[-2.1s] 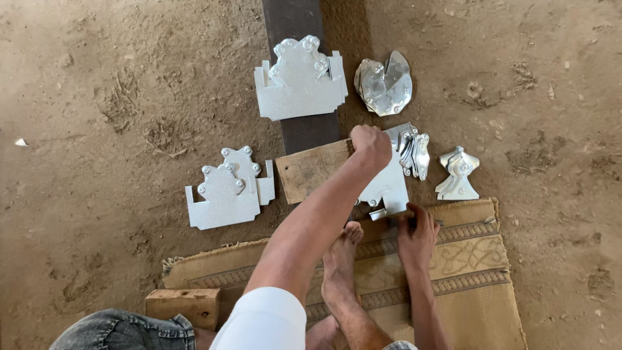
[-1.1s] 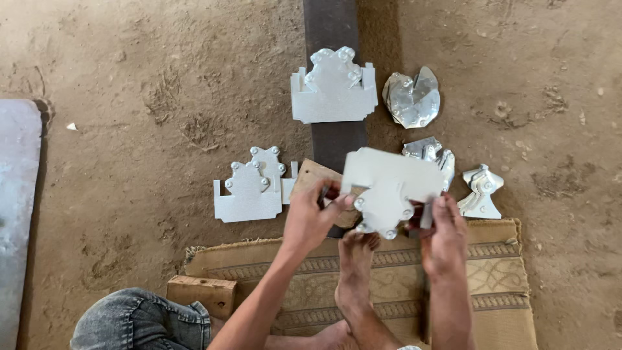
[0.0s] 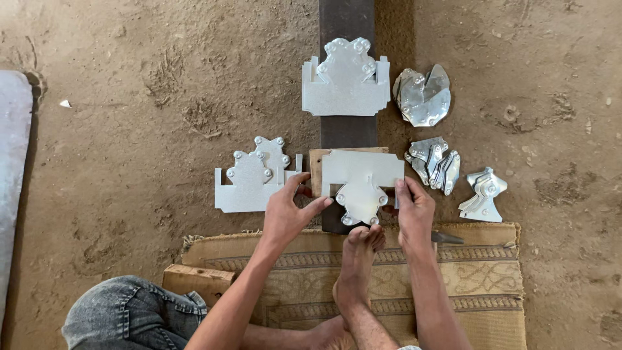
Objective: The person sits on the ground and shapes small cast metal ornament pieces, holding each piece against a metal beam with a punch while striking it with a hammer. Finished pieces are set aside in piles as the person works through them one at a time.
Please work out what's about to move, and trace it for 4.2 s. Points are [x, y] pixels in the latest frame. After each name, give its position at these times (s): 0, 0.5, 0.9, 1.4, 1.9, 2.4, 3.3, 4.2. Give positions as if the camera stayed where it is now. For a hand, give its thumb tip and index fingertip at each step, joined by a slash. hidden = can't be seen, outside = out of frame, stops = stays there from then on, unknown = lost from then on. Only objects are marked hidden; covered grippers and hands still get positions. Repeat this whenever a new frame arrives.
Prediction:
hammer with wooden handle: [434, 241] [434, 241] [430, 255] [388, 208] [421, 207] [426, 163] [453, 181] [461, 203]
thin metal punch: hidden [288, 196] [339, 135] [344, 145] [365, 168] [368, 170] [370, 173] [370, 180]
left hand: [330, 202]/[306, 175] [316, 195]/[290, 173] [341, 151]/[340, 124] [344, 154]/[352, 134] [356, 176]/[369, 161] [355, 179]/[371, 164] [360, 180]/[374, 166] [360, 186]/[375, 174]
right hand: [399, 181]/[393, 177] [413, 192]/[412, 181] [413, 306]/[429, 299] [403, 270]/[410, 268] [444, 282]/[441, 277] [444, 240]/[451, 240] [441, 256]/[450, 255] [435, 262]/[452, 253]

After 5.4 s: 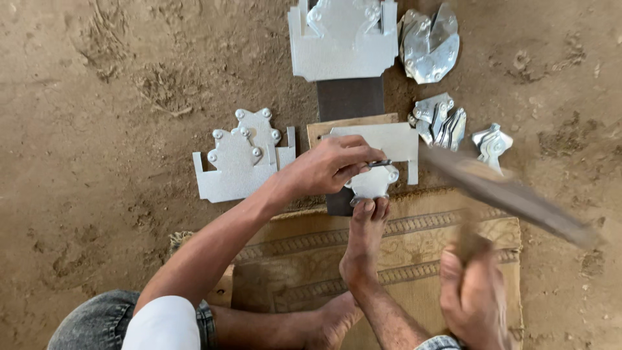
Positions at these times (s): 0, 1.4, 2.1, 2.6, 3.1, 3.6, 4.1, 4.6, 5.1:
flat metal plate with studded ornament: [377, 154] [377, 154] [377, 154] [377, 154] [377, 154] [359, 140] [360, 150] stops
hammer with wooden handle: [481, 204] [451, 191] [590, 191] [453, 170] [418, 235] [418, 235] [419, 229] [437, 216] [555, 232]
thin metal punch: [377, 162] [362, 128] [378, 144] [377, 143] [301, 192] [282, 162] [308, 109] [389, 175] [392, 179]
left hand: [366, 170]/[383, 158] [362, 141]/[377, 125] [365, 153]/[382, 136] [367, 148]/[378, 133] [316, 191]/[311, 190] [313, 163]/[303, 150] [309, 122]/[302, 94] [376, 182]/[398, 169] [376, 187]/[397, 173]
right hand: [456, 254]/[460, 244] [446, 258]/[446, 251] [503, 245]/[502, 243] [457, 238]/[458, 235] [432, 185]/[423, 176] [395, 138]/[394, 128] [397, 260]/[422, 247] [445, 284]/[435, 285] [487, 282]/[485, 271]

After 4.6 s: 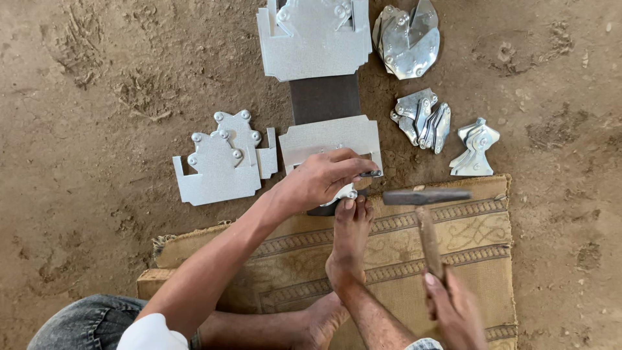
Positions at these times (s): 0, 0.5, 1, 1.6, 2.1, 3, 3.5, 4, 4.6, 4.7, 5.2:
hammer with wooden handle: [425, 214] [534, 228] [442, 207] [454, 211] [465, 231] [436, 215] [546, 265] [448, 198] [440, 196] [539, 233] [370, 202]
thin metal punch: [369, 174] [371, 178] [372, 178] [372, 181] [372, 178] [324, 151] [345, 179] [347, 179] [347, 182] [346, 182] hidden
left hand: [357, 181]/[377, 167] [357, 186]/[376, 172] [354, 184]/[376, 174] [355, 186]/[376, 176] [353, 181]/[374, 173] [324, 163]/[334, 137] [330, 186]/[351, 172] [332, 187]/[354, 173] [332, 189]/[353, 174] [332, 189]/[352, 174] [315, 184]/[328, 174]
right hand: [433, 282]/[424, 284] [468, 280]/[468, 269] [441, 280]/[454, 268] [440, 277]/[451, 267] [444, 281]/[444, 281] [435, 284]/[441, 271] [474, 297]/[461, 287] [448, 279]/[450, 273] [430, 272]/[438, 263] [434, 276]/[441, 261] [405, 280]/[419, 264]

